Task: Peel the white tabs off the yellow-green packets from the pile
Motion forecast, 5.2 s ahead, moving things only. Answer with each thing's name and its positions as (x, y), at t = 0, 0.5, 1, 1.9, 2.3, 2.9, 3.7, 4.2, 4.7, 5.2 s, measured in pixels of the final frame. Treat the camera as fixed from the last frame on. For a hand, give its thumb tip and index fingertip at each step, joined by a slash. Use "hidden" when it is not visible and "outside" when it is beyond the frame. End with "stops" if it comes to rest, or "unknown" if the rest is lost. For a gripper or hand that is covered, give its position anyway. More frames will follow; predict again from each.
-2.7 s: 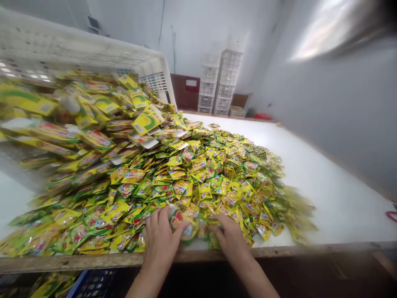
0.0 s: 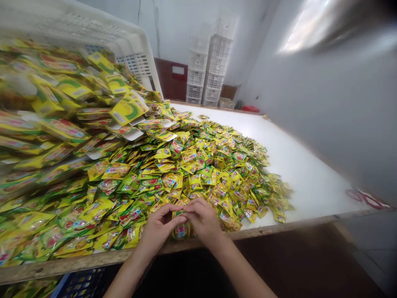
yellow-green carton with white flap: hidden hidden hidden hidden hidden hidden (156, 215) (185, 219) (176, 220) (179, 222)
bunch of yellow-green sachets: hidden hidden (183, 206) (174, 212) (175, 213) (179, 226) (186, 193) (187, 209) (180, 210) hidden
right hand: (186, 213)/(183, 210) (191, 232)/(192, 225) (180, 200)/(189, 201) (175, 214)/(177, 211) (175, 217)/(177, 212) (174, 231)/(175, 224) (183, 195)/(184, 190) (194, 221)/(188, 218) (180, 218)/(181, 217) (182, 227)/(179, 224)

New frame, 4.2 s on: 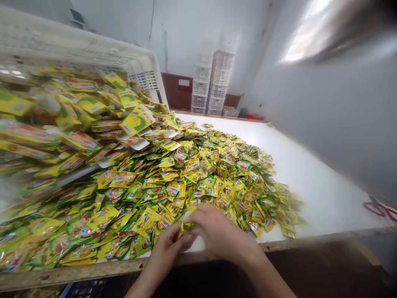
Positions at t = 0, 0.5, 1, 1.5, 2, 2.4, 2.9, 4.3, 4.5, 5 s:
yellow-green carton with white flap: (187, 229) (178, 230) (181, 232) (181, 236) (184, 234) (184, 234) (185, 234) (186, 229) (186, 229) (189, 230)
left hand: (192, 236)/(194, 231) (188, 236)/(189, 229) (189, 237)/(192, 222) (179, 232)/(187, 219) (181, 223)/(183, 216) (185, 225)/(189, 221) (186, 233)/(191, 224) (189, 228)/(189, 217) (190, 228)/(191, 218) (191, 232)/(192, 221)
right hand: (196, 231)/(189, 229) (181, 228)/(183, 227) (184, 237)/(181, 234) (195, 224)/(197, 223) (189, 220)/(186, 218) (189, 225)/(189, 220) (194, 230)/(189, 228) (196, 229)/(192, 221) (198, 226)/(194, 223) (199, 224)/(197, 221)

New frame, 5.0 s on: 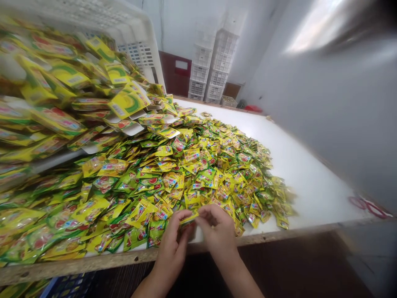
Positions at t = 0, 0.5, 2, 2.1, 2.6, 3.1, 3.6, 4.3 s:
left hand: (191, 226)/(192, 214) (191, 226)/(198, 220) (191, 228)/(191, 209) (191, 228)/(191, 208) (191, 225)/(193, 215) (194, 227)/(191, 206) stops
right hand: (199, 218)/(197, 216) (202, 222)/(198, 223) (200, 215)/(194, 217) (200, 216)/(194, 219) (202, 221)/(200, 222) (198, 224)/(198, 219) (198, 208)/(199, 215) (200, 217)/(193, 221)

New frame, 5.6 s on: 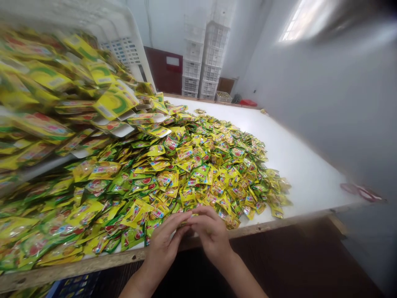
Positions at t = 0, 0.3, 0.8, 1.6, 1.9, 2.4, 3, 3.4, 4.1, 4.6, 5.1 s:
yellow-green carton with white flap: (160, 132) (160, 132) (160, 132) (160, 132) (160, 132) (171, 171) (182, 217) (182, 219) (182, 222) (184, 226) (180, 228)
bunch of yellow-green sachets: hidden hidden (193, 207) (176, 212) (185, 217) (204, 197) (184, 203) (184, 197) hidden hidden hidden
right hand: (197, 223)/(189, 220) (193, 202)/(185, 193) (191, 208)/(195, 200) (179, 221)/(177, 210) (189, 224)/(183, 214) (205, 197)/(205, 193) (189, 221)/(182, 216) (190, 211)/(189, 216) (183, 221)/(182, 226) (184, 236)/(182, 228) (186, 226)/(179, 227)

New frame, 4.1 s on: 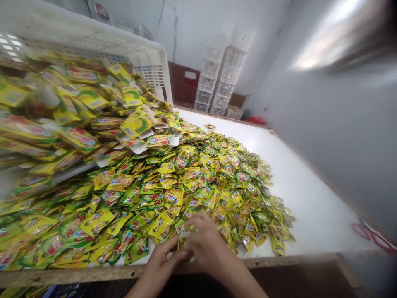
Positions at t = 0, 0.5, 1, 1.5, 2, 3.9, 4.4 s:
bunch of yellow-green sachets: hidden hidden hidden hidden hidden (201, 247) (173, 228)
left hand: (188, 249)/(193, 236) (188, 252)/(194, 235) (189, 249)/(194, 234) (191, 246)/(193, 231) (183, 233)/(187, 225) (143, 246)/(139, 244) (164, 233)/(165, 231)
right hand: (185, 245)/(185, 249) (185, 259)/(184, 252) (187, 249)/(181, 249) (193, 242)/(187, 240) (196, 233)/(191, 231) (214, 249)/(194, 248) (178, 224)/(181, 230)

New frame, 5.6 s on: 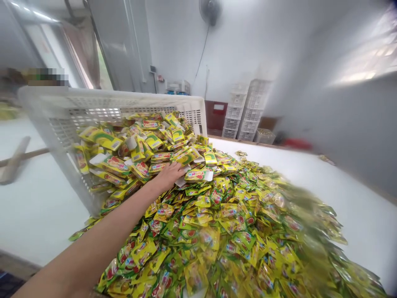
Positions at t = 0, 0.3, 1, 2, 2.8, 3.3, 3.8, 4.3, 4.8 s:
yellow-green carton with white flap: (180, 176) (191, 199) (220, 285) outside outside hidden hidden hidden hidden
yellow-green carton with white flap: (198, 175) (198, 175) (198, 175) (198, 175) (198, 175) (198, 175) (188, 256) (211, 280) (220, 296)
bunch of yellow-green sachets: (237, 286) (243, 288) (228, 268) hidden hidden hidden hidden hidden hidden
bunch of yellow-green sachets: hidden hidden hidden hidden hidden (241, 237) (255, 262) (244, 276) (228, 267)
left hand: (174, 176)/(183, 177) (192, 209)/(194, 191) (231, 293)/(224, 270) (223, 291)/(226, 279) outside/(225, 289) unknown

